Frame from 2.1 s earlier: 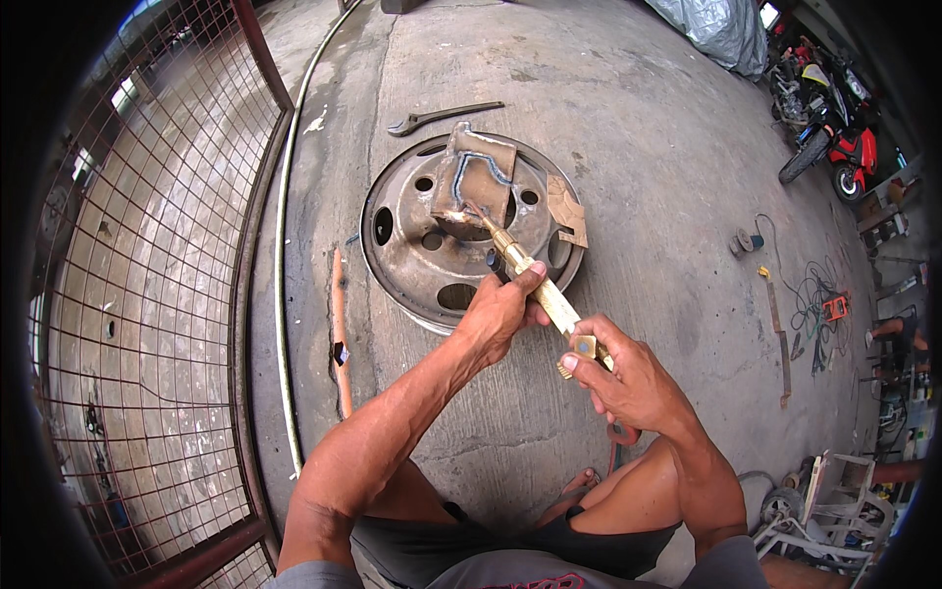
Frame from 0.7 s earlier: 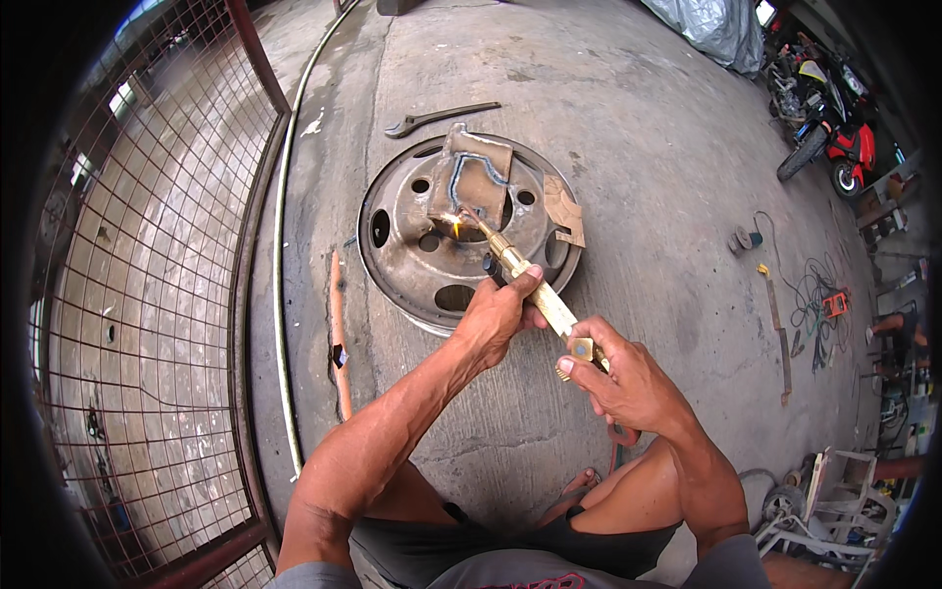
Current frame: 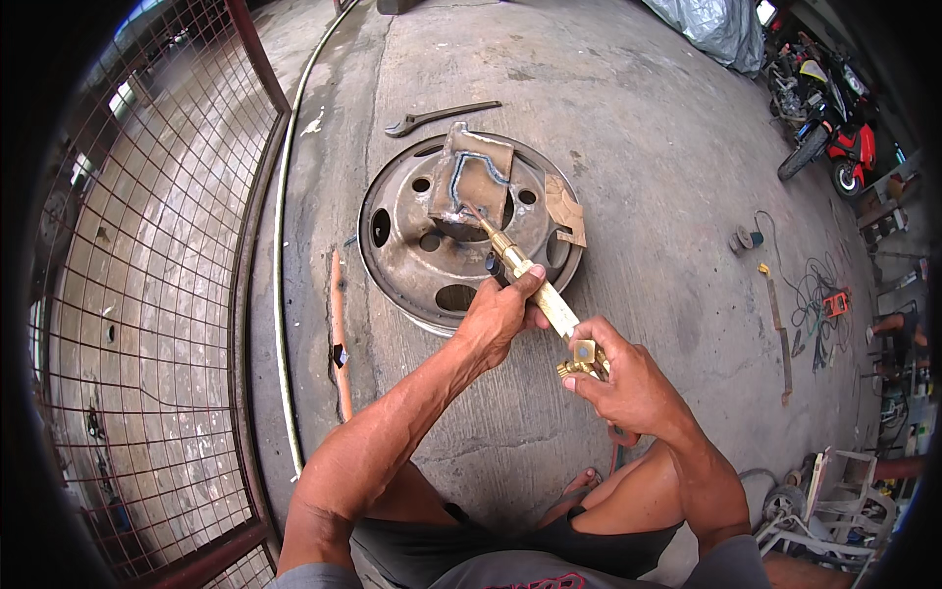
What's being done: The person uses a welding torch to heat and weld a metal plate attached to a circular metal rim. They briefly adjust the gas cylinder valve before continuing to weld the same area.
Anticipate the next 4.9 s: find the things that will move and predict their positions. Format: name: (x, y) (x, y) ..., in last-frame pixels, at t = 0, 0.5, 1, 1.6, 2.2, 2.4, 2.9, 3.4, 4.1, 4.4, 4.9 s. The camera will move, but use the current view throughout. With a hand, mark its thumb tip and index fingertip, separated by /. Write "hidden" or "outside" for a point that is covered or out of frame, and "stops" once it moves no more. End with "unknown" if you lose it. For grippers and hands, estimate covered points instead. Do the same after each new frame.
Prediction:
right hand: (568, 378)/(577, 348) (569, 379)/(578, 350) (565, 377)/(578, 351) (576, 362)/(587, 329) (580, 352)/(595, 327) unknown

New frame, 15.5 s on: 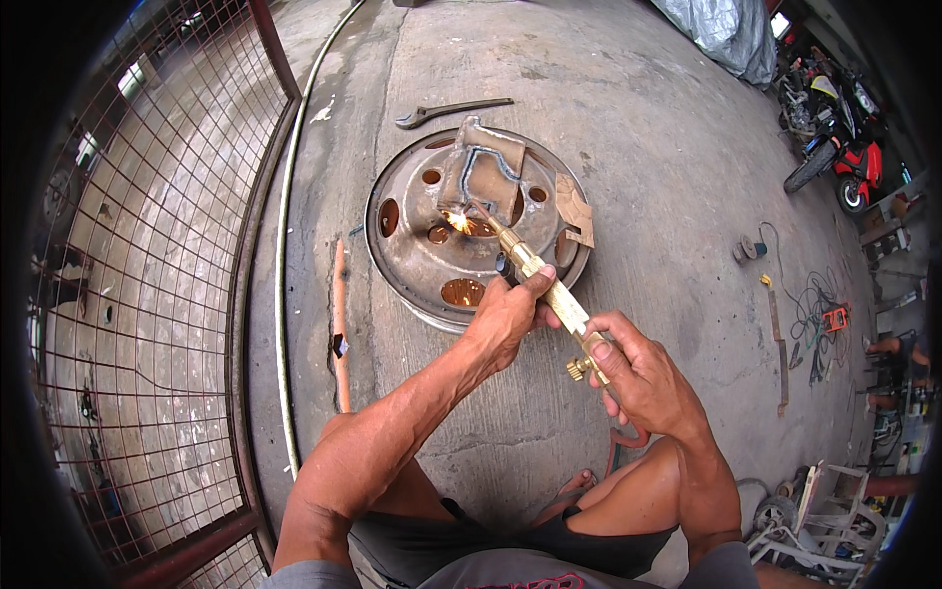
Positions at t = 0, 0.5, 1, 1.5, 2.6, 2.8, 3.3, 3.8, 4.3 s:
brass gas torch: (558, 297) (567, 291) (546, 328) (521, 332) (548, 346) stops
small black lighter: (503, 267) (506, 274) (509, 289) (483, 294) (525, 303) (525, 301) (533, 305) stops
left hand: (551, 269)/(555, 288) (561, 264)/(566, 280) (551, 305)/(544, 322) (525, 306)/(515, 325) (558, 324)/(536, 343) (557, 314)/(538, 345) (565, 323)/(534, 352) stops
right hand: (593, 341)/(585, 341) (603, 366)/(609, 343) (558, 414)/(577, 390) (530, 410)/(551, 387) (550, 426)/(566, 411) (549, 429)/(563, 415) (552, 430)/(562, 416) stops

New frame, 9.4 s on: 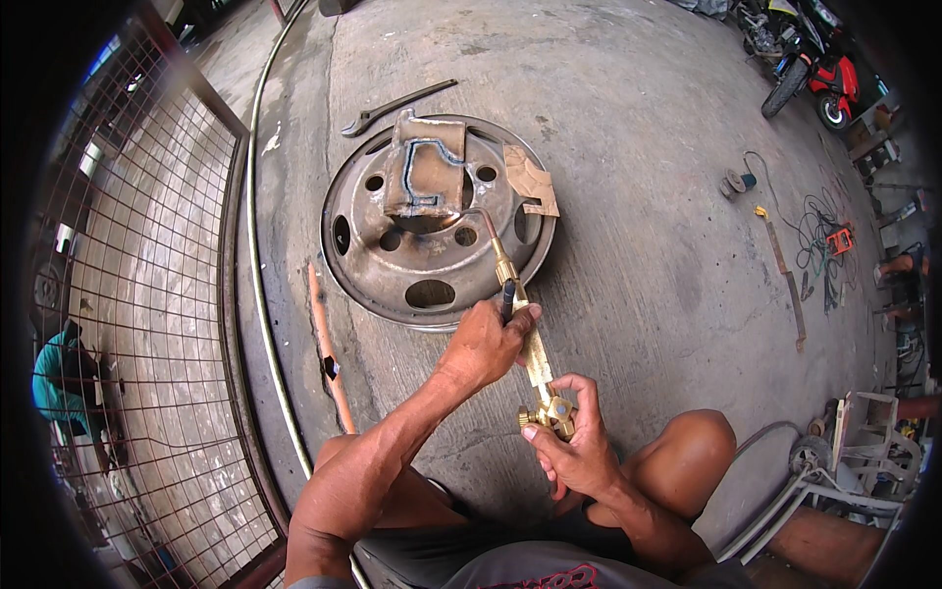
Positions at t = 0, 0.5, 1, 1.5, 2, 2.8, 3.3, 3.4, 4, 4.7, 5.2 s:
right hand: (528, 429)/(551, 390) (528, 428)/(553, 390) (535, 420)/(552, 394) (544, 414)/(556, 398) (543, 414)/(558, 397) (544, 416)/(559, 398) (544, 415)/(558, 398) (545, 415)/(558, 398) (551, 410)/(551, 397) (551, 410)/(550, 397) (544, 416)/(555, 397)

